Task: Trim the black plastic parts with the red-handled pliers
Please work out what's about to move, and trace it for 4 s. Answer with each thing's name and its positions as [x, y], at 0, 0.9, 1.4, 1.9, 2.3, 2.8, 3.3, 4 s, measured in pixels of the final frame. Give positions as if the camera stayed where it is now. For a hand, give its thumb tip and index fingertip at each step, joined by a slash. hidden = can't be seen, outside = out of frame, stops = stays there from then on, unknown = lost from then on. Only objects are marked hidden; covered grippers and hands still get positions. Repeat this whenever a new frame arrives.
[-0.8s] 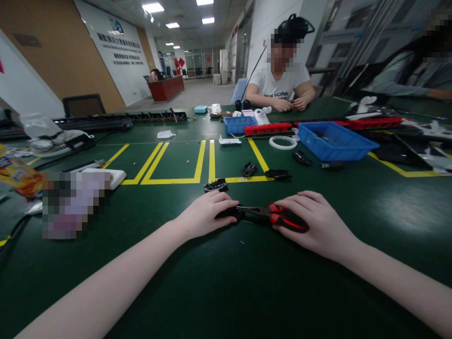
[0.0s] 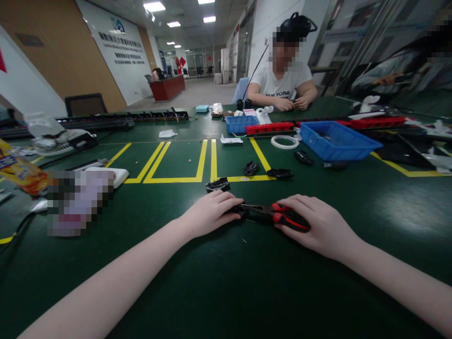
red-handled pliers: [274, 214] [276, 211] [278, 210] [276, 206] stops
right hand: [281, 223]/[277, 205] [281, 222]/[277, 204] [283, 220]/[278, 202] [282, 219]/[280, 199] [282, 218]/[282, 200] [283, 216]/[280, 197] [283, 218]/[280, 200] [283, 216]/[281, 196]

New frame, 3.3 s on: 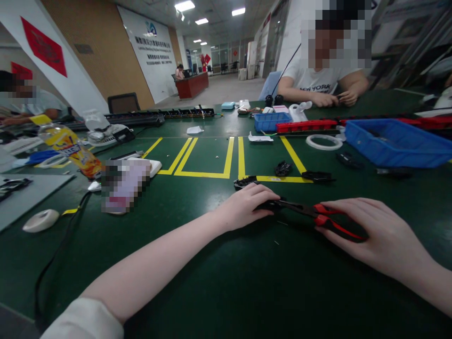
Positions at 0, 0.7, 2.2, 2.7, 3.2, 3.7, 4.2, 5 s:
red-handled pliers: [318, 215] [318, 212] [323, 218] [331, 218] [328, 223] [323, 219] [297, 196] [295, 204]
black plastic part: [269, 206] [267, 206] [273, 210] [274, 211] [274, 215] [272, 211] [272, 206] [270, 211]
left hand: [273, 212]/[283, 200] [273, 213]/[277, 204] [259, 209]/[279, 215] [277, 226]/[280, 217] [277, 221]/[281, 209] [277, 221]/[272, 205] [278, 219]/[270, 205] [283, 225]/[262, 213]
right hand: [326, 228]/[323, 208] [326, 225]/[325, 203] [329, 225]/[322, 206] [334, 228]/[325, 209] [331, 228]/[323, 212] [330, 221]/[320, 209] [303, 197]/[293, 189] [301, 202]/[290, 191]

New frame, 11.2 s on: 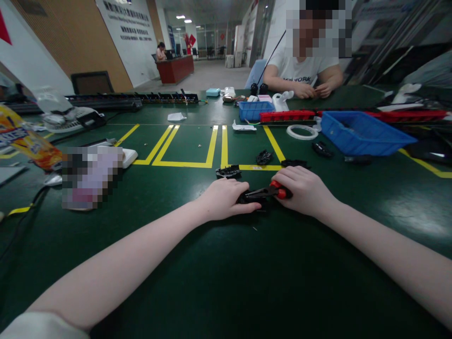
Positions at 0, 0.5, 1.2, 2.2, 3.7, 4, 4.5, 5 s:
black plastic part: [252, 199] [255, 200] [258, 207] [257, 208] [254, 201] stops
left hand: [261, 205]/[242, 200] [262, 205]/[244, 201] [267, 216]/[251, 208] [265, 215]/[250, 209] [254, 206]/[243, 201] [258, 207]/[243, 203] [261, 208]/[241, 203] [263, 202]/[255, 192]

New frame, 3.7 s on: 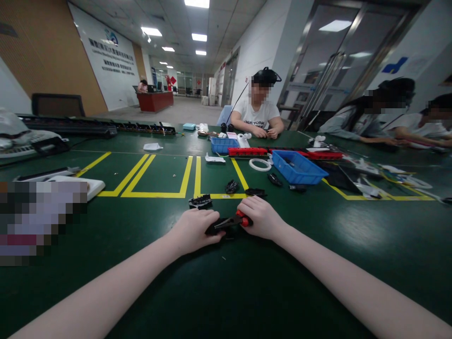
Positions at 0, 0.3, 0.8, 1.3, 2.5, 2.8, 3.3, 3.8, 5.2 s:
red-handled pliers: [239, 218] [238, 219] [237, 215] [237, 217] [235, 215] [235, 217] [226, 214] [226, 214] [243, 210]
left hand: [221, 232]/[212, 228] [224, 233]/[212, 230] [227, 234]/[211, 230] [227, 228]/[222, 218] [237, 206]/[238, 207] [237, 209]/[238, 209] [242, 219]/[233, 203] [239, 220]/[232, 204] [229, 233]/[230, 218]
right hand: [243, 218]/[239, 215] [243, 218]/[238, 214] [241, 216]/[238, 211] [240, 216]/[238, 208] [235, 215]/[232, 208] [239, 209]/[232, 208] [232, 235]/[228, 200] [231, 234]/[228, 199] [253, 219]/[247, 201]

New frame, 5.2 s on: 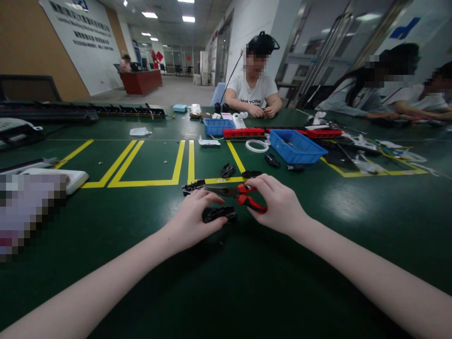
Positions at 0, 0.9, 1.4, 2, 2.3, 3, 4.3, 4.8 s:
red-handled pliers: [240, 194] [244, 206] stops
left hand: [226, 218]/[227, 203] [218, 220]/[215, 208] [216, 218]/[215, 204] [216, 215]/[218, 200] stops
right hand: [251, 202]/[245, 184] [249, 214]/[246, 196] [248, 215]/[243, 196] [247, 218]/[244, 201] [248, 217]/[246, 200] [247, 217]/[244, 201] [248, 213]/[244, 198] [248, 212]/[245, 197]

